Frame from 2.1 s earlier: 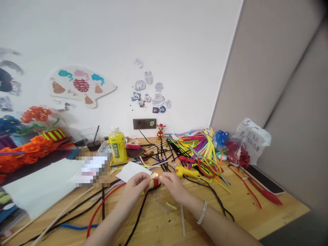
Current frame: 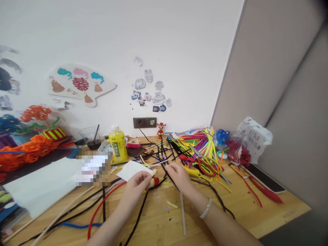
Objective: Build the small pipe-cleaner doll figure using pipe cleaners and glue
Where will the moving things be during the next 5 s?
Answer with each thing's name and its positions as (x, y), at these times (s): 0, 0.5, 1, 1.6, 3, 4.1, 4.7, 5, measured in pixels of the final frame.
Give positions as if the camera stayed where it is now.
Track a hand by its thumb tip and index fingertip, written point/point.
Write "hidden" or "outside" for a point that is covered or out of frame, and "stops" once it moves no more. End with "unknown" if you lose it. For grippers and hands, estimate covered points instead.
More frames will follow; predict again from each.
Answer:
small pipe-cleaner doll: (155, 182) (155, 182) (155, 182) (155, 182) (155, 182) (152, 173) stops
small beige pipe-cleaner piece: (153, 173) (156, 174) (157, 177) (157, 176) (155, 179) (160, 171) (158, 174) (159, 175)
yellow hot glue gun: (188, 172) (180, 171) (186, 171) stops
left hand: (154, 176)/(151, 183) (157, 177)/(153, 184) (158, 178)/(155, 184) (160, 178)/(156, 186) (156, 178)/(155, 186) (154, 175)/(154, 166) (157, 180)/(154, 168) (155, 177)/(151, 164)
right hand: (167, 166)/(170, 173) (176, 160)/(175, 162) (156, 179)/(158, 182) (155, 179)/(156, 184) (154, 181)/(155, 183) (160, 170)/(162, 171) (158, 175)/(158, 174) (158, 174)/(160, 174)

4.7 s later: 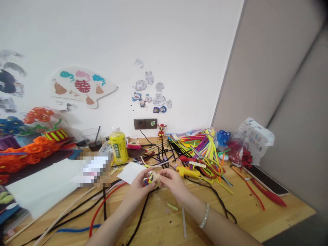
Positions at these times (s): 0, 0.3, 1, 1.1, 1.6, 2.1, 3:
small pipe-cleaner doll: (150, 179) (151, 177) (153, 179) (153, 179) (153, 179) (153, 187) (144, 185)
small beige pipe-cleaner piece: (158, 176) (159, 176) (159, 176) (159, 177) (160, 177) (156, 181) (150, 173)
yellow hot glue gun: (186, 172) (186, 172) (186, 172) (186, 172) (186, 172) (186, 172) (180, 168)
left hand: (157, 182)/(154, 169) (155, 179)/(151, 166) (159, 182)/(159, 171) (159, 182)/(159, 171) (159, 181)/(158, 171) (157, 179)/(155, 184) (146, 169)/(146, 176)
right hand: (158, 177)/(158, 176) (158, 175)/(160, 175) (158, 175)/(161, 175) (159, 175)/(162, 175) (160, 174)/(162, 175) (156, 183)/(156, 182) (185, 170)/(184, 167)

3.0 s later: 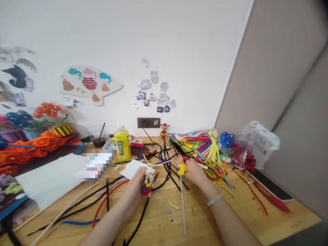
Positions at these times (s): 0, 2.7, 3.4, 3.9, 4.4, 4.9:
small pipe-cleaner doll: (148, 182) (144, 186) (155, 194) (156, 191) (155, 181) (155, 179)
small beige pipe-cleaner piece: (153, 172) (153, 175) (158, 180) (162, 176) stops
left hand: (149, 167)/(150, 174) (146, 169)/(150, 176) (159, 175)/(157, 183) (158, 175)/(158, 179) (162, 188)/(154, 166) (162, 184)/(151, 163)

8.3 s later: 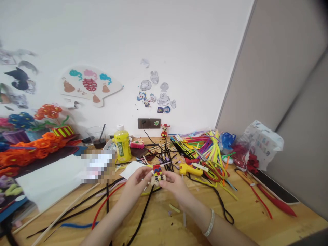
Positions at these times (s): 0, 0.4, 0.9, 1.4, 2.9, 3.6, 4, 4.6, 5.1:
small pipe-cleaner doll: (158, 174) (159, 172) (160, 172) (160, 172) (153, 182) (156, 175) (150, 169) (142, 163) (145, 163)
small beige pipe-cleaner piece: (153, 181) (155, 177) (155, 177) (156, 178) (149, 188) (151, 179) (152, 175) hidden hidden
yellow hot glue gun: (189, 169) (189, 169) (189, 169) (189, 169) (189, 169) (189, 169) (183, 166) (189, 170) (189, 170)
cream-colored lighter: (200, 167) (200, 167) (200, 167) (200, 167) (200, 167) (200, 167) (200, 167) (198, 165) (200, 153)
left hand: (154, 173)/(154, 174) (156, 176)/(155, 181) (157, 177)/(155, 181) (158, 177)/(155, 181) (154, 174)/(156, 174) (155, 176)/(155, 174) (150, 169)/(149, 168) (140, 166)/(140, 163) (143, 164)/(142, 163)
right hand: (158, 183)/(156, 175) (159, 180)/(158, 172) (159, 180)/(158, 173) (159, 180)/(159, 173) (158, 180)/(161, 183) (160, 176)/(161, 178) (179, 165)/(177, 163) (203, 163)/(202, 164) (200, 155)/(198, 153)

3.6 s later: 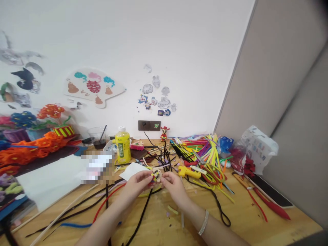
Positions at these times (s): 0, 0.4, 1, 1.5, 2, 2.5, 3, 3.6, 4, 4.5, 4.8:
small pipe-cleaner doll: (156, 176) (150, 170) (143, 164) (145, 164) (149, 166) (149, 167) (152, 170) (154, 171) stops
yellow hot glue gun: (188, 172) (182, 168) (188, 172) stops
cream-colored lighter: (198, 169) (198, 169) (196, 168) (199, 155) (171, 175) (170, 175) (168, 179) (168, 180) (166, 180) stops
left hand: (155, 177)/(155, 175) (150, 170)/(149, 170) (140, 167)/(140, 165) (144, 165)/(143, 164) (146, 167)/(147, 165) (146, 167)/(147, 167) (150, 170)/(150, 169) (151, 171)/(152, 170) stops
right hand: (160, 178)/(161, 179) (178, 168)/(176, 166) (201, 166)/(200, 167) (198, 158)/(197, 156) (165, 177)/(165, 178) (161, 179)/(164, 181) (165, 176)/(166, 184) (168, 176)/(171, 187) (167, 179)/(169, 188) stops

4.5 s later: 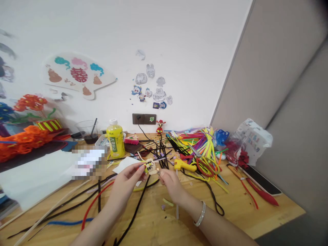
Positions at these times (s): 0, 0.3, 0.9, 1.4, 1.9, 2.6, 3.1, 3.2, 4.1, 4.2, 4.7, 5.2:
small pipe-cleaner doll: (149, 167) (148, 166) (149, 167) (149, 166) (150, 166) (150, 167) (150, 166) (150, 166) (146, 169) (147, 170) (149, 174) (146, 174)
small beige pipe-cleaner piece: (150, 173) (150, 172) (151, 173) (151, 173) (154, 171) (154, 171) (152, 173) (151, 173) (147, 177) (147, 178) (149, 183) hidden
cream-colored lighter: (159, 175) (159, 175) (160, 174) (161, 175) (157, 176) (155, 177) (156, 177) (156, 176) (164, 172) (162, 178) (159, 187) (163, 179)
right hand: (161, 172)/(164, 181) (160, 174)/(163, 183) (161, 173)/(165, 182) (161, 172)/(166, 181) (158, 177)/(163, 185) (156, 178)/(159, 187) (157, 177)/(159, 186) (158, 176)/(158, 186) (157, 175)/(160, 178) (151, 183)/(155, 180) (150, 186)/(151, 185) (155, 178)/(156, 181)

